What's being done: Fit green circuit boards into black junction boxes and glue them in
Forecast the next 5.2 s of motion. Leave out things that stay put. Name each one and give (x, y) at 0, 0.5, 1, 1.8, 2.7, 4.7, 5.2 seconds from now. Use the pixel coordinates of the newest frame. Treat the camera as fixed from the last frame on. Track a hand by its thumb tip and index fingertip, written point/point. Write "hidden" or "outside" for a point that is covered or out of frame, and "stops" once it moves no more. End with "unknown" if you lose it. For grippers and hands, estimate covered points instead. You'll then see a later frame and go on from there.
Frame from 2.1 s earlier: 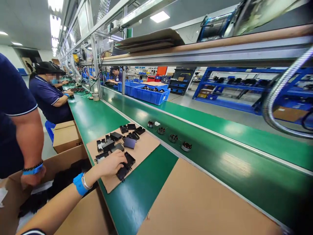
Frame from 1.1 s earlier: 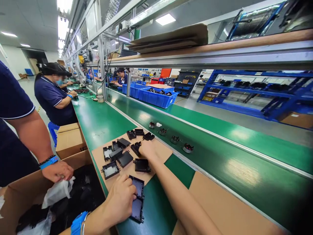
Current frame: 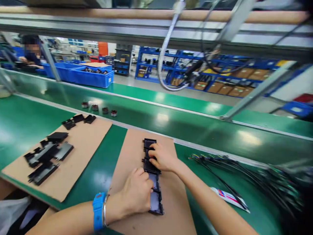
black junction box: (150, 144) (161, 151) stops
black junction box: (150, 154) (168, 164) hidden hidden hidden (165, 160) (165, 160)
black junction box: (151, 166) (167, 177) hidden hidden hidden (166, 173) (166, 173)
black junction box: (153, 181) (163, 190) stops
black junction box: (155, 202) (172, 217) (171, 216) (170, 215) (170, 215) hidden hidden
left hand: (149, 191)/(149, 190) (163, 203)/(167, 201) (198, 188)/(200, 187) (294, 187)/(261, 155) unknown
right hand: (149, 159)/(148, 159) (166, 171)/(166, 167) (294, 182)/(297, 180) outside outside unknown

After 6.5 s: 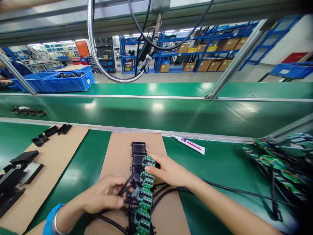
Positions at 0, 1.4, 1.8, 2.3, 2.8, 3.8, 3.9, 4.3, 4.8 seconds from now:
round green circuit board with cables: (148, 163) (140, 144) stops
round green circuit board with cables: (147, 180) (141, 158) stops
round green circuit board with cables: (145, 198) (143, 199) (143, 196) (144, 191) (142, 174) stops
round green circuit board with cables: (142, 221) (138, 213) (138, 213) (138, 213) (138, 213) (136, 220) (135, 209) (141, 198) (141, 196)
left hand: (131, 205)/(132, 199) (124, 158)/(126, 157) (127, 192)/(127, 186) (126, 184)/(125, 186) (127, 172)/(125, 176) (121, 215)/(128, 200) (121, 205)/(127, 195) (126, 194)/(125, 195) (110, 208)/(114, 211)
right hand: (145, 168)/(146, 169) (154, 159)/(149, 157) (146, 191)/(144, 182) (147, 194)/(145, 184) (156, 170)/(153, 171) (139, 223)/(140, 214) (148, 210)/(146, 198) (155, 189)/(156, 194) (162, 210)/(156, 216)

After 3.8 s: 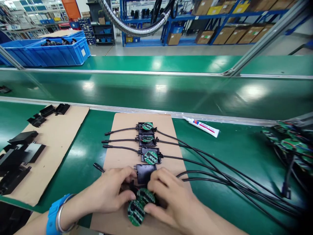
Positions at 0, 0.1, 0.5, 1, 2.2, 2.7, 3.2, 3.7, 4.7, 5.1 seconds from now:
round green circuit board with cables: (146, 198) (145, 189) (149, 177) (150, 173) stops
white glue tube: (202, 127) (202, 127) (202, 127) (202, 127) (184, 118) (170, 95) (151, 106) (152, 106) (156, 106) (161, 112)
left hand: (130, 193)/(136, 180) (130, 185)/(136, 176) (134, 174)/(133, 174) (119, 188)/(124, 191) (159, 141)/(158, 132) (158, 129)/(160, 127) (148, 145)/(153, 133) (148, 144)/(152, 133) (147, 144)/(152, 134) (150, 160)/(155, 148)
right hand: (150, 202)/(152, 194) (160, 192)/(157, 180) (165, 170)/(165, 174) (175, 191)/(168, 195) (181, 122)/(182, 115) (170, 78)/(165, 90) (145, 91)/(148, 103) (146, 92)/(150, 104) (151, 91)/(154, 104) (155, 96)/(157, 108)

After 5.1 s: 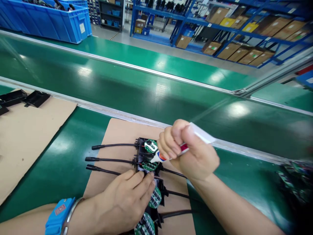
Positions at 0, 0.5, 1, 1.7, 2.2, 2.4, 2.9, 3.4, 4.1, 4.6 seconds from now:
white glue tube: (183, 145) (159, 147) (170, 153) (175, 148) (169, 190) (174, 198) (189, 201) (204, 216) outside outside
left hand: (149, 205)/(158, 185) (149, 205)/(156, 183) (146, 205)/(155, 185) (147, 206)/(156, 187) outside/(153, 223) outside/(152, 222) outside/(152, 221) outside outside outside
right hand: (187, 123)/(182, 143) (156, 128)/(158, 145) (168, 133)/(171, 152) (177, 129)/(177, 148) (167, 171)/(168, 191) (175, 178)/(175, 199) (192, 181)/(192, 202) (213, 198)/(209, 219) outside outside

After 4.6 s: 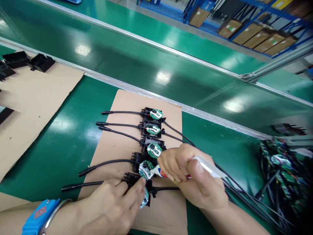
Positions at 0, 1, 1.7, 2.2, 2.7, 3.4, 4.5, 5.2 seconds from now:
round green circuit board with cables: (144, 197) (144, 197) (144, 197) (144, 197) (144, 197) (144, 197) (138, 184) (138, 181)
white glue tube: (187, 171) (168, 192) (180, 198) outside (170, 230) (233, 128) (234, 136) (234, 136)
left hand: (132, 206)/(146, 189) (125, 228)/(139, 221) (124, 227)/(138, 220) (123, 227)/(138, 221) outside (112, 191)/(124, 183) (124, 184)/(129, 183) (115, 188)/(124, 185)
right hand: (197, 158)/(188, 176) (170, 199)/(164, 212) (189, 205)/(182, 217) outside outside (235, 132)/(232, 131) (150, 212)/(141, 196) (145, 208)/(136, 183)

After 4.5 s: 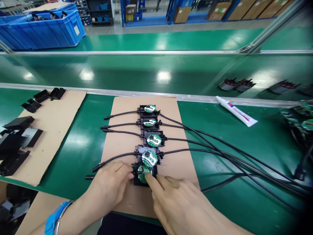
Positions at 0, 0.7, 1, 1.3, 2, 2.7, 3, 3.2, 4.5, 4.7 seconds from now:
black junction box: (145, 175) (145, 175) (145, 175) (145, 175) (150, 181) (148, 180) (148, 179) (148, 178) (143, 177) (143, 177)
left hand: (129, 172)/(135, 172) (123, 178)/(131, 176) (122, 178)/(127, 176) (130, 175)/(133, 173) (141, 190)/(146, 188) (136, 194)/(155, 179) (136, 195)/(156, 180) (139, 195)/(156, 182) (133, 154)/(139, 153) (130, 159)/(137, 156)
right hand: (159, 197)/(148, 185) (156, 196)/(143, 174) (154, 195)/(143, 174) (141, 194)/(136, 175) (165, 201)/(159, 205) (170, 187)/(164, 191) (163, 180)/(162, 184) (167, 180)/(165, 190) (158, 166)/(146, 155) (157, 166)/(146, 156)

